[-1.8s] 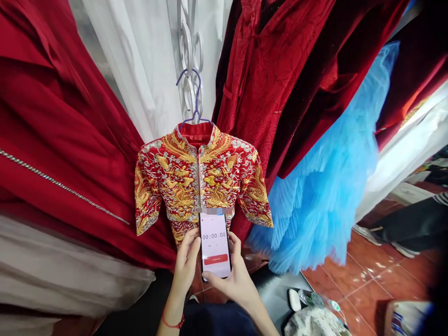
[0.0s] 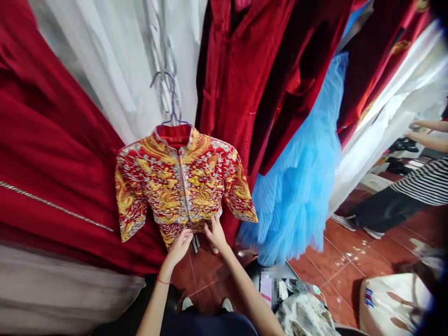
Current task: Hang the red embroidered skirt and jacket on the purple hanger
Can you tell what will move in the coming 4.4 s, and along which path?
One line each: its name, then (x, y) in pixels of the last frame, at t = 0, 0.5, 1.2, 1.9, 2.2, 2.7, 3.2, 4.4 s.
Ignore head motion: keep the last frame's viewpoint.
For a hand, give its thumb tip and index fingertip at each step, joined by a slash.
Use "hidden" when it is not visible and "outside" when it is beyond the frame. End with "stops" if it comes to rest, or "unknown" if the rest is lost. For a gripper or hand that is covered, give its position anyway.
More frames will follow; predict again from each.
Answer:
left hand: (193, 232)/(193, 230) (176, 190)/(174, 185) (175, 149)/(176, 142) (175, 153)/(178, 153) (175, 151)/(175, 154) (173, 149)/(175, 150) (175, 174)/(162, 166) (130, 153)/(119, 140)
right hand: (207, 224)/(207, 217) (187, 189)/(189, 186) (176, 152)/(177, 159) (179, 155)/(179, 161) (180, 162)/(180, 169) (195, 214)/(197, 221) (193, 218)/(194, 224) (222, 154)/(234, 134)

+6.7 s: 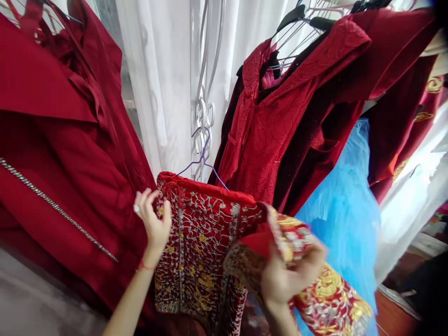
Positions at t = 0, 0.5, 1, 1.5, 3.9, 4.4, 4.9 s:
red and gold embroidered jacket: (301, 271) hidden outside hidden hidden hidden hidden
red embroidered skirt: (199, 252) (199, 252) (199, 252) (199, 252) (199, 252) (199, 252) (194, 265)
left hand: (170, 204)/(162, 195) (209, 267)/(210, 250) (137, 287)/(162, 262) (146, 235)/(155, 223) unknown
right hand: (254, 241)/(281, 235) (208, 295)/(215, 265) outside/(192, 298) (187, 259)/(189, 248) unknown

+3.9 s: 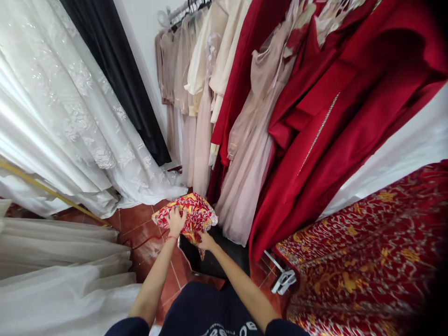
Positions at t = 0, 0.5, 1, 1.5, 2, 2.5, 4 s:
red and gold embroidered jacket: (186, 217) hidden hidden hidden hidden hidden (284, 208)
red embroidered skirt: (371, 257) (371, 257) outside outside outside outside outside

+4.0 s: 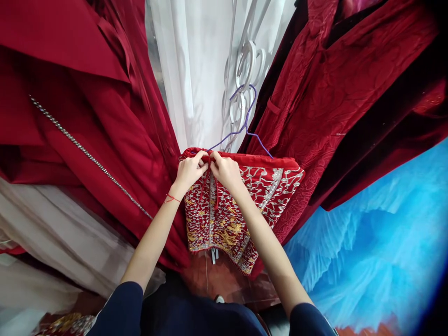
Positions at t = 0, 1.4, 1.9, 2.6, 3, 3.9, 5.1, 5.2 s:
left hand: (207, 164)/(208, 156) (172, 141)/(191, 161) (190, 170)/(203, 161) (206, 164)/(209, 166) (211, 162)/(209, 167) stops
right hand: (213, 162)/(210, 157) (238, 163)/(238, 169) (230, 161)/(231, 173) (213, 167)/(214, 171) (212, 170)/(211, 170) (212, 170)/(214, 172) (211, 169)/(209, 175) (212, 170)/(210, 177)

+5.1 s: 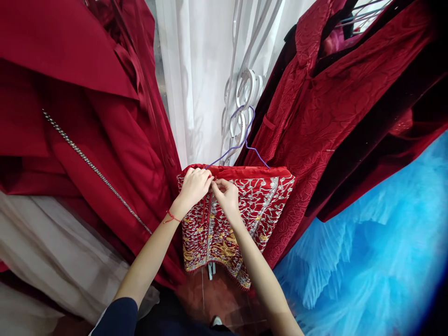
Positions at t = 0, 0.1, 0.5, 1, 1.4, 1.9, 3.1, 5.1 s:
left hand: (211, 177)/(209, 181) (211, 177)/(209, 181) (211, 176)/(209, 180) (210, 175)/(210, 179) (210, 172)/(210, 177) (212, 176)/(211, 179) (210, 175)/(211, 177) (207, 201)/(198, 197)

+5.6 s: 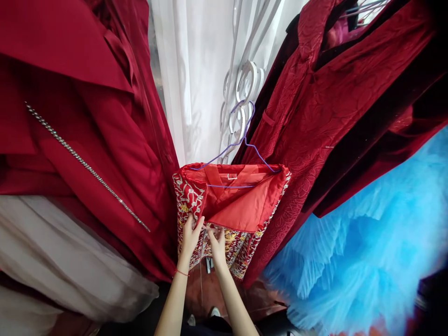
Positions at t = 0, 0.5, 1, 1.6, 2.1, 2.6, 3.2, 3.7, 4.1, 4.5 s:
red embroidered skirt: (227, 222) (228, 223) (226, 222) (226, 219) (230, 219) (229, 221) (228, 222) (230, 230) (237, 238) (240, 249)
left hand: (203, 218)/(201, 220) (206, 220)/(201, 224) (195, 213)/(196, 220) (175, 169)/(175, 165) (185, 162)/(187, 162) (182, 163)/(184, 166) (183, 165)/(178, 170) unknown
right hand: (210, 227)/(213, 227) (207, 224)/(205, 225) (236, 213)/(243, 211) (265, 214)/(265, 228) (311, 173)/(287, 173) (288, 173)/(293, 175) (298, 169)/(297, 168) (294, 177)/(294, 175) (291, 201)/(286, 201) (311, 224)/(305, 223)

